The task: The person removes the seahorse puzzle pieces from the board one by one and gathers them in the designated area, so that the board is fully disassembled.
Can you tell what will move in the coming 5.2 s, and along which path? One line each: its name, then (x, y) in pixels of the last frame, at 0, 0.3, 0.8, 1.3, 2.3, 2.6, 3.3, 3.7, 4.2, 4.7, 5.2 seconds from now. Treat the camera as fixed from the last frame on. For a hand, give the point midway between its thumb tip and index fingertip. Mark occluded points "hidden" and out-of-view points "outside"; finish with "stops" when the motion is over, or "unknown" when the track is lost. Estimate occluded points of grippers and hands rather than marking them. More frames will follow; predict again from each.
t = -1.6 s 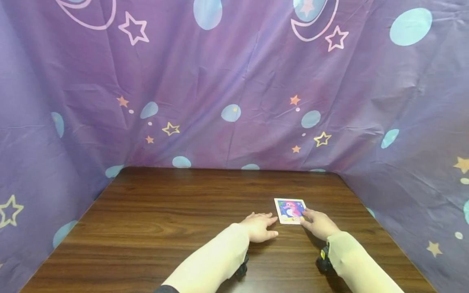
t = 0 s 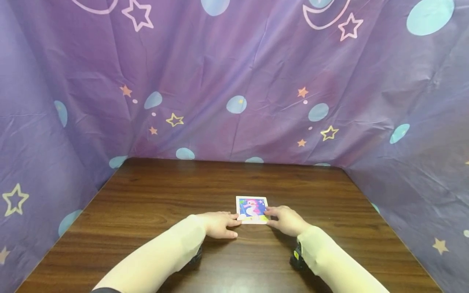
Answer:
seahorse puzzle board: (253, 210) (245, 212) (237, 215) (234, 221) stops
left hand: (246, 226) (238, 229) (229, 234) unknown
right hand: (272, 215) (265, 218) (258, 223) (255, 228) (254, 229) (254, 228) (233, 212) (230, 212) stops

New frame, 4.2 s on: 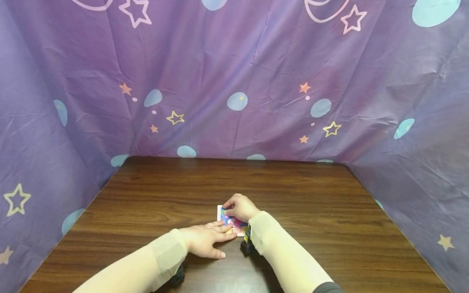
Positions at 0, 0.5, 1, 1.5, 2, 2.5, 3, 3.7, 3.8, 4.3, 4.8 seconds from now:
blue and green puzzle piece: (224, 212) (224, 212) (224, 212) (224, 212) (224, 212) (224, 212) (224, 212) (224, 212) (224, 212) (222, 206) (220, 203)

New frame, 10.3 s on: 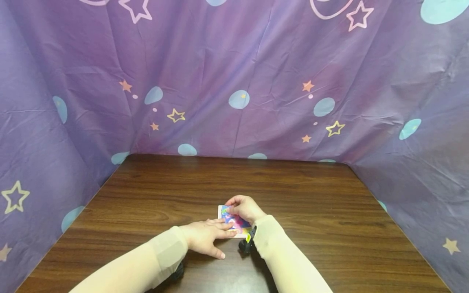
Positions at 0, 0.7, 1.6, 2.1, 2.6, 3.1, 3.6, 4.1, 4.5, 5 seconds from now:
blue and green puzzle piece: (226, 209) (226, 208) (259, 198) (277, 199) stops
right hand: (234, 208) (234, 206) (265, 194) (281, 196) (282, 196) (268, 195) (242, 206) (240, 210) stops

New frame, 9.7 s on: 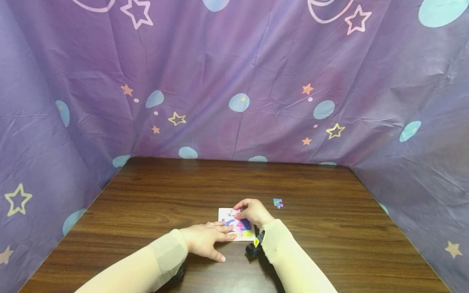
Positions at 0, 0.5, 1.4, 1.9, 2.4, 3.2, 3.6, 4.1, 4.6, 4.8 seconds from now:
pink seahorse head puzzle piece: (236, 213) (236, 213) (235, 211) (236, 210) (255, 206) (291, 205) stops
right hand: (241, 212) (241, 212) (243, 209) (244, 207) (264, 204) (296, 202) (299, 202) (298, 201) (274, 197) (263, 200)

